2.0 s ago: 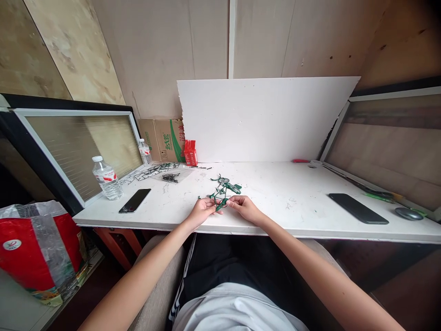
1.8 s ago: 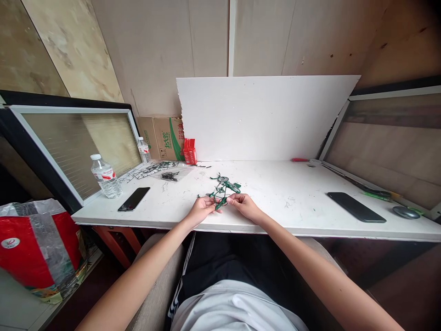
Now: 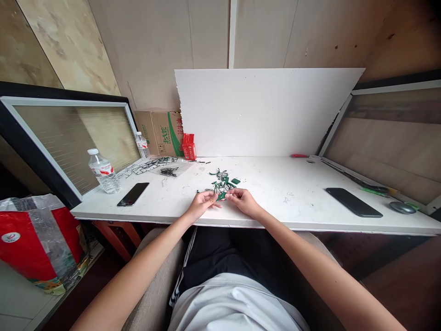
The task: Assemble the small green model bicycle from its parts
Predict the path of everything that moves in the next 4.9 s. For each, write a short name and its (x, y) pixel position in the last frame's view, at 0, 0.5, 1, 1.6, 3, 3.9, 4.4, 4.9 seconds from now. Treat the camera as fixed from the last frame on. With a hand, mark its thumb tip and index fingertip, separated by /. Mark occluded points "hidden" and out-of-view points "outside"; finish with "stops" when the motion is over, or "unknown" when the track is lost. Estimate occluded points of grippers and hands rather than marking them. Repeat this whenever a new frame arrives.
left hand: (220, 195)/(219, 198) (222, 200)/(219, 197) (222, 202)/(219, 198) (224, 205)/(220, 203) (225, 205)/(221, 202) (227, 206)/(221, 205) (223, 200)/(219, 202) (221, 198)/(221, 201)

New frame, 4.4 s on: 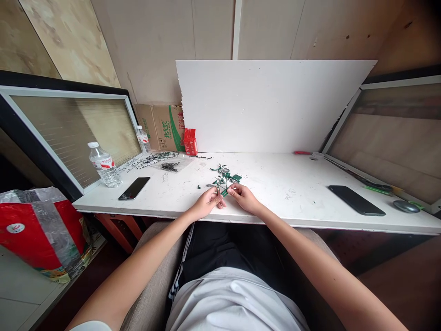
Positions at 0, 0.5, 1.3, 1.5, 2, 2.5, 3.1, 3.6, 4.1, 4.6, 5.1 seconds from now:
left hand: (224, 196)/(220, 198) (222, 194)/(222, 197) (223, 195)/(222, 193) (223, 192)/(222, 193) (219, 188)/(222, 192) (221, 191)/(224, 191) (219, 192)/(221, 194) stops
right hand: (228, 189)/(229, 194) (228, 189)/(229, 195) (229, 189)/(228, 194) (227, 191)/(226, 196) (225, 194)/(223, 198) stops

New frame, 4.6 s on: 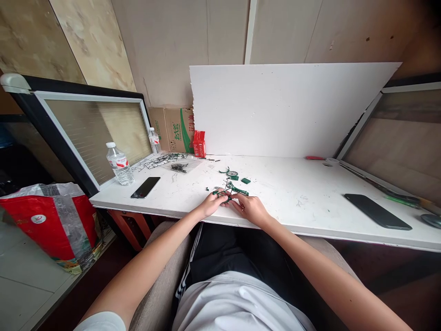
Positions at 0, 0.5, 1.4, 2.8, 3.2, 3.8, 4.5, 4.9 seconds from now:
green model bicycle: (229, 190) (230, 191) (219, 184) (210, 180) (211, 180) (213, 180) (223, 180) (223, 185)
left hand: (231, 196)/(231, 196) (227, 197)/(229, 197) (220, 190)/(221, 189) (209, 187)/(211, 185) (209, 186)/(212, 185) (209, 187)/(211, 185) (220, 189)/(222, 188) (223, 192)/(226, 191)
right hand: (233, 201)/(231, 198) (234, 200)/(232, 199) (233, 201)/(233, 198) (243, 185)/(237, 182) (232, 183)/(227, 184) (238, 178)/(231, 173) (236, 183)/(234, 182) (228, 191)/(229, 191)

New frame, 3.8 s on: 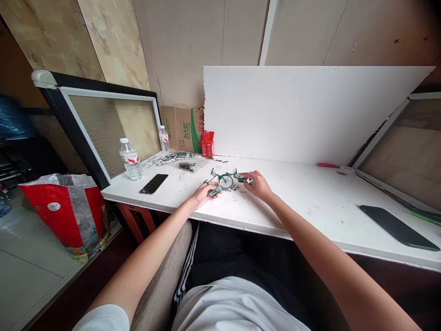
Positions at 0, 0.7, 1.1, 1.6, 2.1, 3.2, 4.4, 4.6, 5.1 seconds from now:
green model bicycle: (220, 181) (231, 182) (231, 187) (231, 188) (229, 185) stops
left hand: (216, 188)/(218, 186) (228, 191)/(230, 190) (231, 194)/(234, 193) (233, 200)/(233, 197) (231, 194)/(229, 195) stops
right hand: (246, 181)/(239, 176) (245, 186)/(242, 185) (236, 194)/(237, 193) (234, 196)/(236, 197) (239, 194)/(238, 191) (256, 194)/(248, 185) (257, 194)/(249, 191) (257, 194)/(249, 191) (252, 195)/(249, 199)

